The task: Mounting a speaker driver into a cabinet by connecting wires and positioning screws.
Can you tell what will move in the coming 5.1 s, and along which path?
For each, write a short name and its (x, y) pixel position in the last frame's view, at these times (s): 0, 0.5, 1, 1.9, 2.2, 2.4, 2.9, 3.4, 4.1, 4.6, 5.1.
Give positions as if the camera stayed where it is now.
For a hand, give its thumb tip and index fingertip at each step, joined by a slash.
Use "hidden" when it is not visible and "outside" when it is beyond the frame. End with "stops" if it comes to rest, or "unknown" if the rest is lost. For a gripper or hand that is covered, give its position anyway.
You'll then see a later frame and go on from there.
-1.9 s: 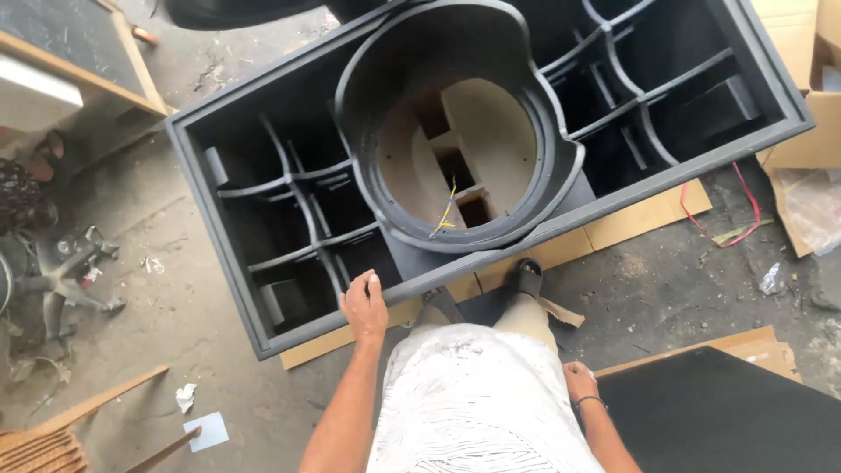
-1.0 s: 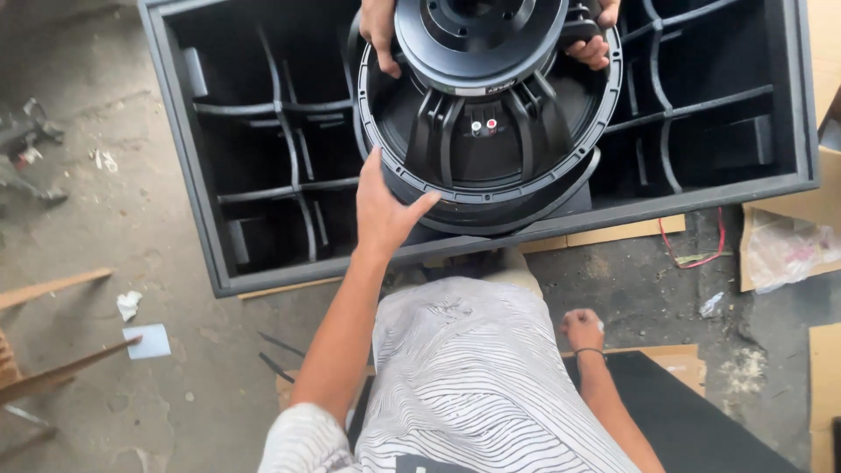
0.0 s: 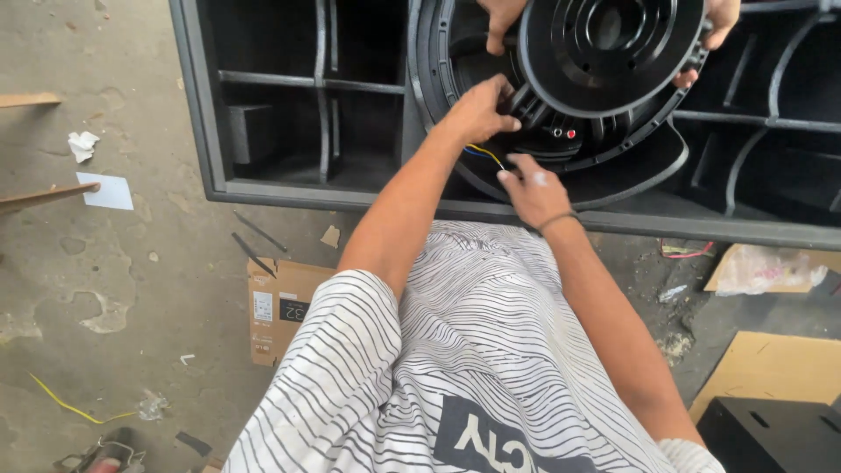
black round speaker driver: (591, 59) (566, 37) (567, 38) (570, 37) (573, 32) (572, 38) (556, 29) (555, 28) (550, 28) (552, 28) (556, 38)
yellow wire: (488, 154) (466, 134) stops
left hand: (516, 128)/(506, 101) (514, 141)/(501, 100) (530, 147)/(513, 109) (509, 145)/(503, 106) (500, 117)/(501, 84) (494, 114)/(495, 76) (481, 103)/(487, 62) (478, 98)/(488, 60) (477, 98)/(485, 64) (469, 100)/(483, 65) (478, 104)/(484, 65)
right hand: (503, 175)/(509, 159) (571, 131)/(596, 127) (593, 96)/(599, 110) (591, 101)/(621, 91) (586, 103)/(608, 119) (580, 110)/(593, 131) (557, 91)/(558, 120) (567, 96)/(557, 107) (559, 91)/(556, 101) (558, 99)/(551, 109) (551, 106)/(556, 122)

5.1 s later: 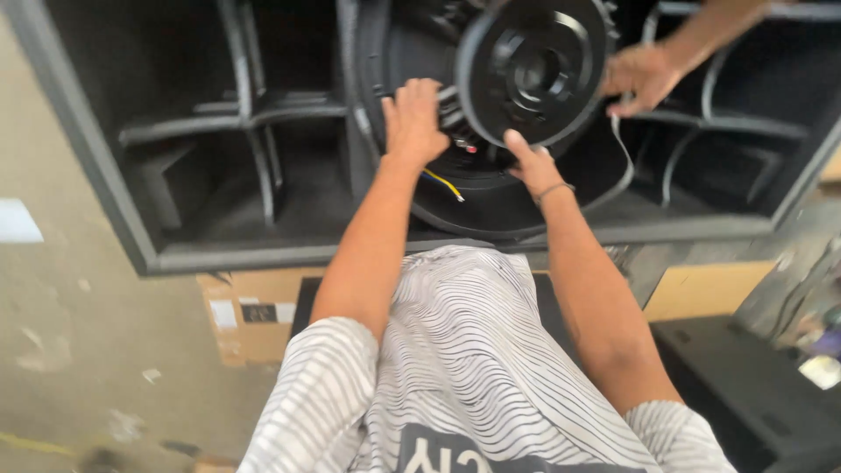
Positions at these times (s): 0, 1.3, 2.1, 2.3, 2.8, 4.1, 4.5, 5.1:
black round speaker driver: (513, 72) (510, 105) stops
blue wire: hidden (445, 190) (450, 190) (450, 190) (441, 190) hidden hidden (460, 171)
left hand: (434, 135)/(437, 92) (445, 177)/(442, 177) (468, 164)/(454, 169) (470, 161)/(452, 162) (428, 186)/(426, 186) (469, 154)/(446, 162) (458, 150)/(439, 160) (449, 176)/(442, 172)
right hand: (509, 135)/(513, 140) (442, 172)/(444, 165) (440, 162)/(438, 159) (441, 161)/(435, 162) (449, 170)/(443, 169) (447, 161)/(438, 158) (444, 155)/(434, 156) (450, 165)/(446, 163)

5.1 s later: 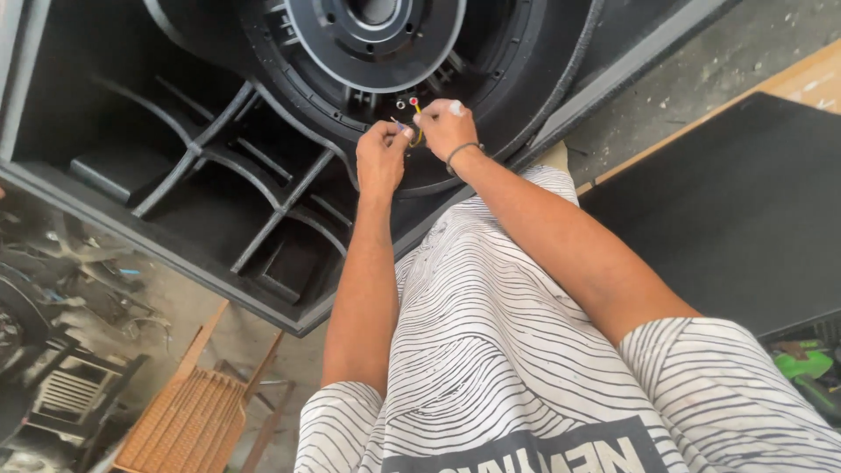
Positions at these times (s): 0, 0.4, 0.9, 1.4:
right hand: (419, 116)/(421, 116) (404, 105)/(431, 122) (411, 103)/(437, 112) (408, 111)/(432, 128)

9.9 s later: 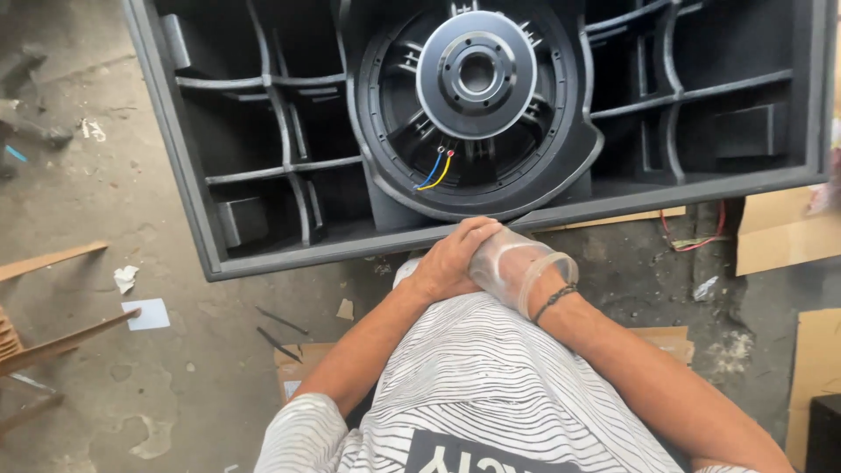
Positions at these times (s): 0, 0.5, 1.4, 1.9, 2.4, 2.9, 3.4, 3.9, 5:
clear plastic jar of screws: (518, 271) (522, 220) (446, 171) (399, 170) (414, 165) (465, 198) (463, 182) (436, 148) (390, 182)
bunch of brass screws: hidden hidden (474, 114) (451, 43) (454, 32) stops
left hand: (497, 287)/(498, 228) (508, 246)/(494, 187) (454, 203)/(409, 150) (414, 200)/(363, 157) (425, 196)/(374, 145) (458, 223)/(438, 165) (462, 204)/(435, 148) (444, 168)/(399, 120) (408, 207)/(358, 160)
right hand: (468, 260)/(461, 245) (474, 210)/(469, 199) (480, 139)/(463, 124) (468, 35)/(449, 40) (500, 27)/(491, 22) (438, 203)/(434, 201) (454, 196)/(453, 191) (485, 102)/(482, 78) (528, 58)/(533, 45)

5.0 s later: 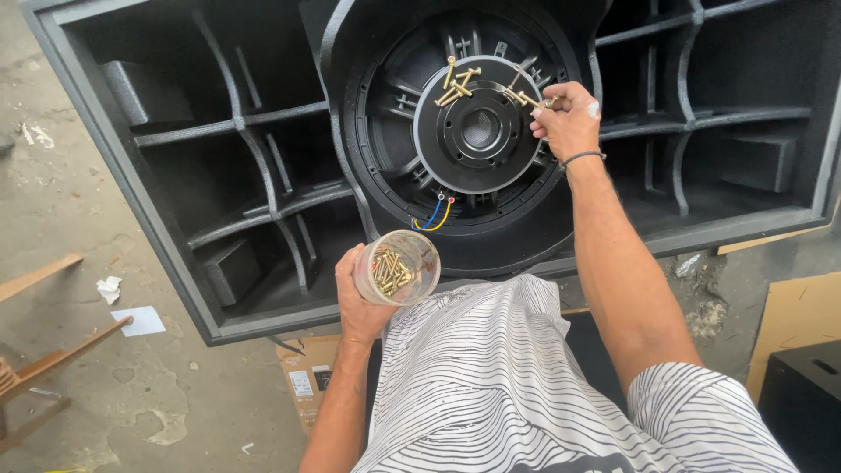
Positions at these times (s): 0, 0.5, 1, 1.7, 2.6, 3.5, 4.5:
clear plastic jar of screws: (396, 269) (395, 269) (397, 268) (398, 270) (394, 269) (394, 266) (517, 317)
bunch of brass screws: (534, 102) (530, 109) (529, 120) (528, 132) stops
left hand: (416, 293)/(359, 250) (415, 288)/(359, 251) (416, 288)/(360, 250) (417, 290)/(362, 252) (412, 291)/(356, 252) (413, 288)/(356, 250) (491, 358)/(500, 265)
right hand: (537, 111)/(543, 96) (533, 130)/(535, 103) (521, 144)/(533, 119) (523, 164)/(540, 142) (458, 88)/(462, 91) (491, 78)/(496, 74) (556, 311)/(549, 289)

